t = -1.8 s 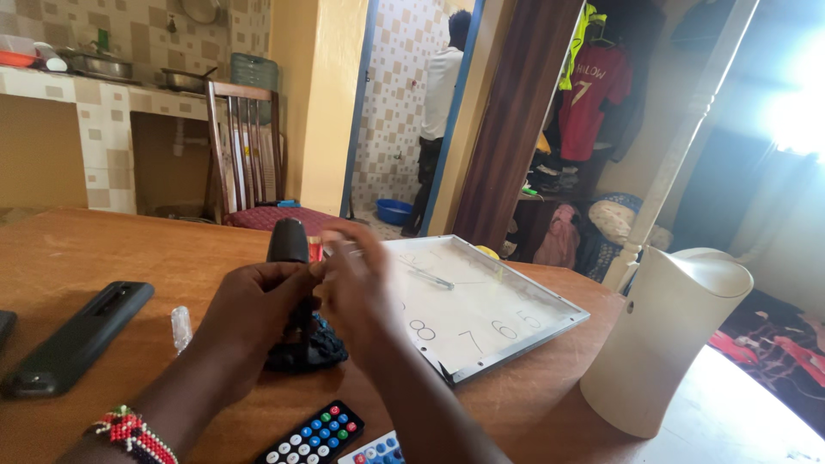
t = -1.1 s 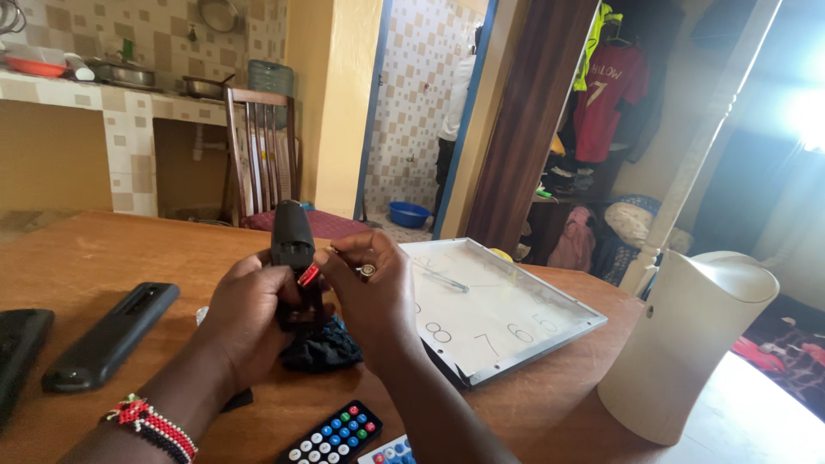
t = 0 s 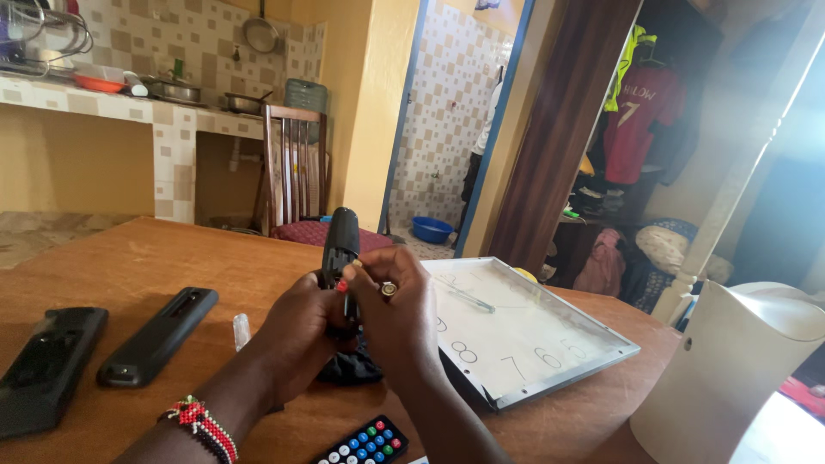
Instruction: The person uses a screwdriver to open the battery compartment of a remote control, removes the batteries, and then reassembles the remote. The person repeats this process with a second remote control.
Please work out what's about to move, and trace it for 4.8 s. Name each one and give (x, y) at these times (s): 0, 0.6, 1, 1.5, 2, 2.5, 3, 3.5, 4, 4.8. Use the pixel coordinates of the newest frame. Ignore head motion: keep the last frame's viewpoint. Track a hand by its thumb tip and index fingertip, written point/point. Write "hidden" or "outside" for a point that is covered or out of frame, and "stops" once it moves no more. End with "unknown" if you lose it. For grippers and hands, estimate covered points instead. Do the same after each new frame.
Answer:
black TV remote control: (340, 264) (345, 259) (354, 258) (357, 254) (354, 263) (358, 254) (348, 268) (347, 269) (356, 256) (336, 257)
red battery: (344, 282) (351, 292) (355, 299) (354, 292) (347, 281) (343, 283) (339, 284) (342, 285) hidden hidden
red battery: (388, 290) (383, 293) (394, 287) (393, 285) (390, 287) (387, 292) (388, 277) (390, 261) (351, 286) (342, 298)
left hand: (345, 307)/(349, 290) (354, 300)/(364, 283) (358, 305)/(385, 269) (360, 317)/(383, 269) (350, 282)/(368, 277) (356, 324)/(374, 300) (361, 317)/(361, 303) (343, 289)/(355, 288) (355, 290)/(366, 285) (343, 286)/(344, 288)
right hand: (347, 272)/(358, 268) (345, 276)/(359, 276) (347, 270)/(361, 264) (361, 268)/(360, 268) (357, 280)/(347, 269) (354, 281)/(351, 271) (374, 270)/(374, 265) (373, 264)/(388, 259) (363, 271)/(370, 271) (352, 296)/(345, 295)

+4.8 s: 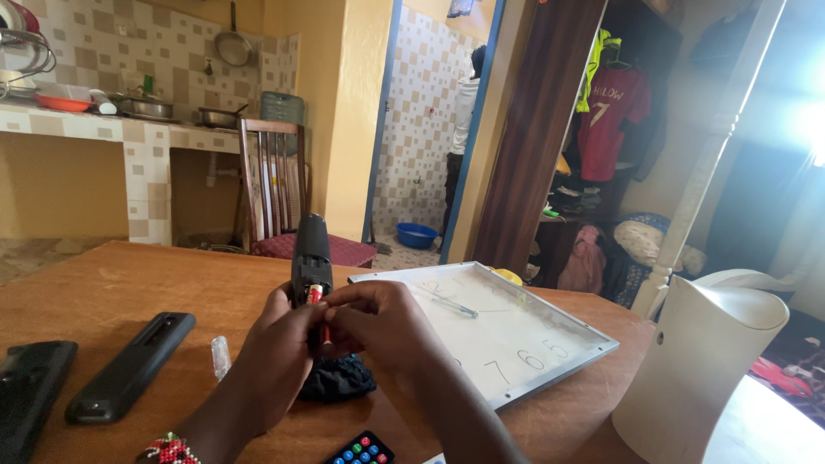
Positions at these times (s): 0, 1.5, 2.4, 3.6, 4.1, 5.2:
black TV remote control: (311, 271) (314, 278) (325, 279) (302, 273) (292, 278) (324, 285)
red battery: hidden (309, 287) (321, 321) hidden hidden hidden
red battery: (318, 312) (321, 290) hidden hidden hidden hidden
left hand: (320, 299)/(321, 301) (322, 299)/(329, 296) (323, 288)/(350, 300) (288, 289)/(317, 294) (302, 298)/(323, 296) (335, 315)/(346, 299)
right hand: (328, 310)/(321, 309) (331, 307)/(324, 295) (331, 302)/(328, 292) (294, 314)/(291, 295) (300, 316)/(305, 300) (330, 301)/(330, 291)

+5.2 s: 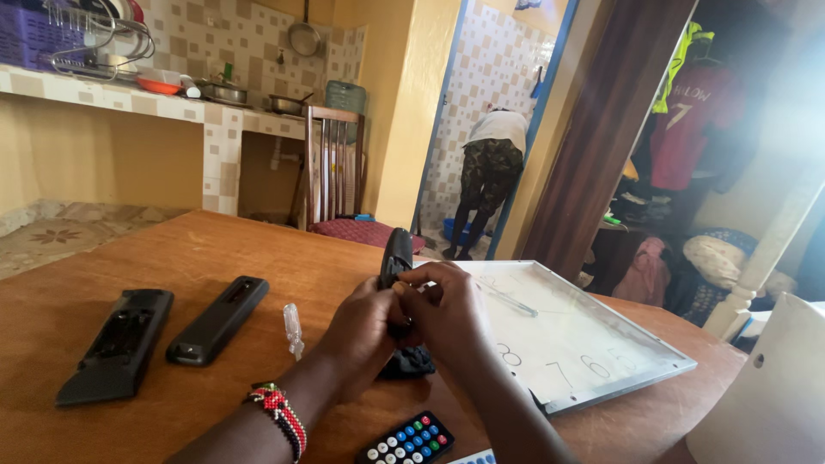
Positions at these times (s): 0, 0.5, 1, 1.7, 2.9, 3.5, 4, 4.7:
black TV remote control: (396, 271) (406, 262) (413, 269) (425, 276) (411, 263) (417, 249) (371, 261) (445, 238)
red battery: hidden (402, 293) (408, 309) (415, 318) hidden hidden hidden hidden
dark blue cloth: (409, 362) (409, 362) (409, 362) (409, 362) (409, 362) (409, 362) (396, 340) (418, 268)
left hand: (404, 301)/(415, 286) (399, 287)/(414, 294) (400, 278)/(421, 301) (406, 286)/(417, 303) (394, 268)/(409, 293) (392, 249)/(386, 280) (394, 281)/(353, 293) (408, 307)/(394, 290)
right hand: (401, 286)/(401, 276) (405, 278)/(401, 281) (414, 272)/(430, 251) (417, 279)/(417, 269) (402, 278)/(401, 260) (401, 285)/(404, 264) (395, 356)/(393, 325) (433, 270)/(418, 252)

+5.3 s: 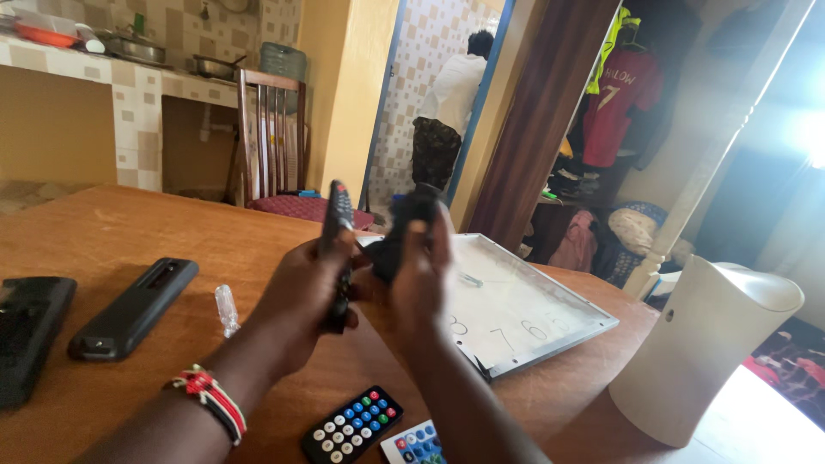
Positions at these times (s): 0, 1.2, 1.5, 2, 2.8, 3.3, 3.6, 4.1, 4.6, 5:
black TV remote control: (336, 255) (313, 257) (307, 256) (316, 259) (306, 244) (330, 231) (348, 277) (252, 243) (220, 232) (217, 236)
dark blue cloth: (402, 232) (359, 289) (317, 276) (326, 256) (324, 271) (342, 275) (400, 243) (378, 267) (353, 294) (353, 294)
left hand: (350, 247)/(362, 257) (319, 252)/(329, 253) (295, 229)/(319, 251) (307, 233)/(332, 248) (293, 222)/(318, 233) (317, 230)/(341, 239) (340, 245)/(369, 261) (216, 212)/(241, 218) (178, 216)/(222, 221) (191, 218)/(223, 225)
right hand: (415, 222)/(415, 197) (347, 250)/(342, 227) (321, 282)/(313, 245) (331, 270)/(321, 236) (316, 283)/(322, 251) (336, 261)/(338, 243) (397, 231)/(393, 215) (301, 311)/(295, 276) (271, 361)/(223, 364) (285, 295)/(264, 296)

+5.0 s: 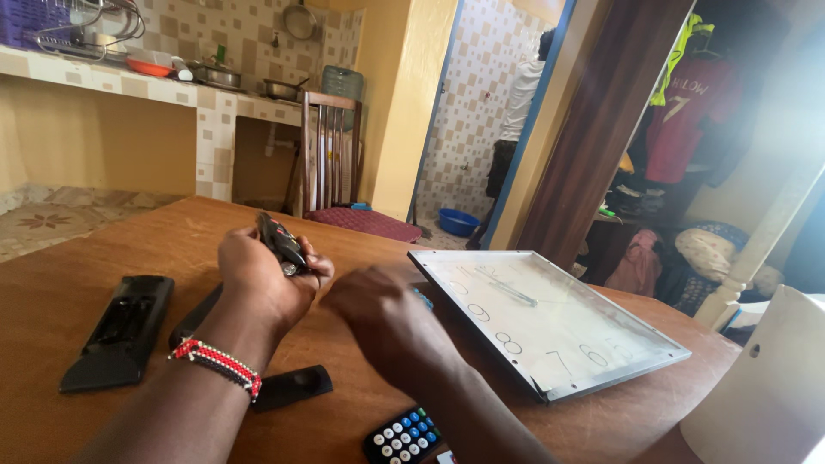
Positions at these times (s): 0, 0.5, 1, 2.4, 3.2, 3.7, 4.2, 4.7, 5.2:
black TV remote control: (281, 245) (298, 227) (313, 255) (294, 237) (288, 242) (256, 236) (268, 233) (263, 231) (257, 234)
clear-handled screwdriver: hidden hidden hidden (361, 304) (352, 305) (346, 317) (346, 303) (348, 302) (332, 307)
left hand: (259, 227)/(287, 235) (320, 213)/(334, 222) (344, 244)/(350, 254) (317, 230)/(331, 238) (314, 232)/(325, 250) (286, 225)/(297, 244) (298, 223)/(304, 245) stops
right hand: (345, 304)/(325, 304) (344, 274)/(336, 264) (362, 291)/(361, 272) (356, 309)/(352, 279) (358, 303)/(348, 303) (343, 321)/(342, 298) (349, 307)/(355, 306) (342, 305)/(360, 291) (316, 321)/(344, 306)

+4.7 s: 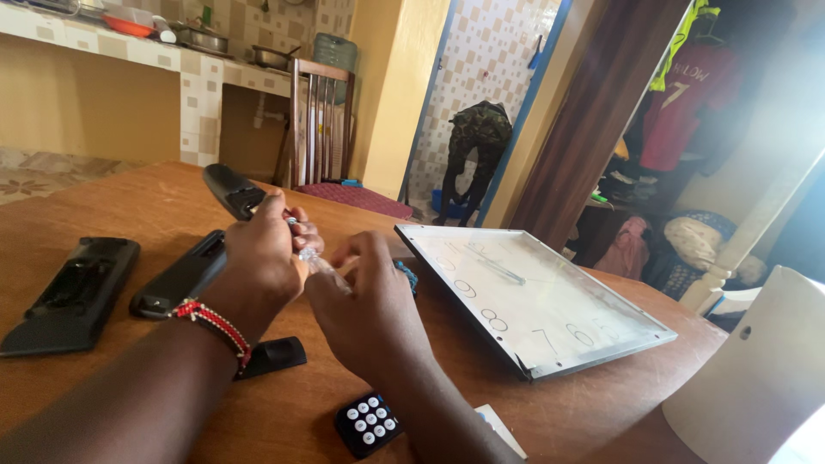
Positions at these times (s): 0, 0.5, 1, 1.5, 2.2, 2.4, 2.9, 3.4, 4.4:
black TV remote control: (242, 198) (236, 201) (229, 201) (222, 193) (222, 197) (222, 198) stops
clear-handled screwdriver: (320, 267) (301, 272) (303, 275) (303, 270) (291, 262) (296, 284) (304, 284) (295, 267) (307, 290)
left hand: (279, 191)/(289, 214) (274, 192)/(287, 216) (267, 193)/(281, 215) (262, 185)/(277, 211) (259, 185)/(275, 209) (260, 186)/(278, 211) (257, 191)/(271, 211) (263, 191)/(279, 214) (262, 193)/(278, 211)
right hand: (320, 276)/(341, 263) (291, 291)/(323, 277) (291, 280)/(313, 260) (318, 278)/(321, 275) (302, 283)/(319, 267) (316, 281)/(315, 265) (290, 300)/(312, 263) (303, 285)/(320, 252) (286, 314)/(314, 253)

